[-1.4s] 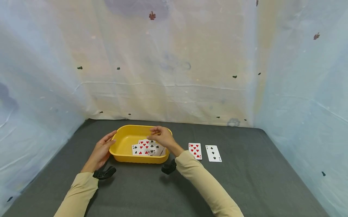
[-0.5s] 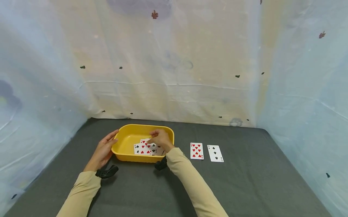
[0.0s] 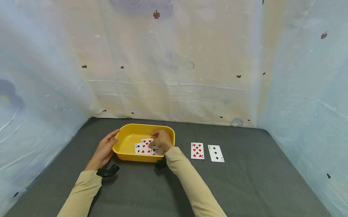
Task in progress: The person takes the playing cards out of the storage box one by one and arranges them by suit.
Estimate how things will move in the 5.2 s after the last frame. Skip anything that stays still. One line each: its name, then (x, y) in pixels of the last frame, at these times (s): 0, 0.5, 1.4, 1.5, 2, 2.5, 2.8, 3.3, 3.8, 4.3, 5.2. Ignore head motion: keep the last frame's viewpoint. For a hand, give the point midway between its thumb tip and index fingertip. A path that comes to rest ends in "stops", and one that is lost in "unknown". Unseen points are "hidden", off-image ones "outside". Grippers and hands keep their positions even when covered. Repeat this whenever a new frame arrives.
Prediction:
seven of hearts playing card: (147, 146) (147, 147) (146, 148) (146, 148) (145, 148) (144, 149) (144, 149) (141, 148) (141, 146) (144, 141) (147, 136)
right hand: (147, 141) (147, 143) (146, 146) (145, 146) (144, 148) (144, 149) (144, 148) (142, 146) (141, 143) (145, 136) (148, 132)

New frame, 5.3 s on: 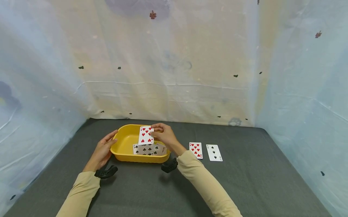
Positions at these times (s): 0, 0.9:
seven of hearts playing card: (146, 136) (157, 132)
right hand: (148, 131) (161, 128)

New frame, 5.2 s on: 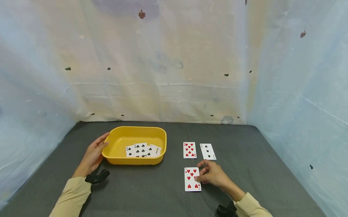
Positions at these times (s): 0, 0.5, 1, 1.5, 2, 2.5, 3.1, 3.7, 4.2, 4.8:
right hand: (194, 175) (194, 175) (194, 170) (190, 161) (185, 151) (172, 146) (159, 138) (150, 133) (144, 135) (139, 136)

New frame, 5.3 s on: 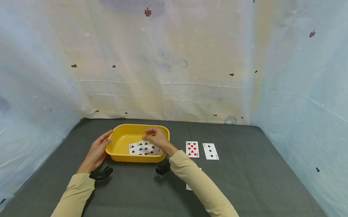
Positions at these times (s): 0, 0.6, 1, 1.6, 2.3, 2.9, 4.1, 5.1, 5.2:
six of clubs playing card: (144, 148) (144, 148) (144, 149) (144, 148) (138, 148) (137, 147) (141, 138) (147, 137) (148, 137)
right hand: (141, 136) (141, 141) (143, 143) (142, 145) (140, 142) (138, 141) (141, 134) (148, 132) (150, 131)

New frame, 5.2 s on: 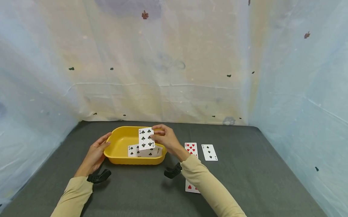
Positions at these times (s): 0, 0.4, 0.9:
six of clubs playing card: (146, 139) (154, 135) (163, 136)
right hand: (148, 133) (156, 132) (166, 131)

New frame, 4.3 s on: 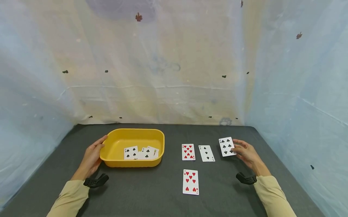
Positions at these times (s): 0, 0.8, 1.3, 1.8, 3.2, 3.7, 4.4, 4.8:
six of clubs playing card: (227, 146) (226, 152) (226, 152) (225, 153) stops
right hand: (230, 145) (230, 152) (229, 154) (228, 154) (229, 144) (223, 137) (212, 132) (203, 131)

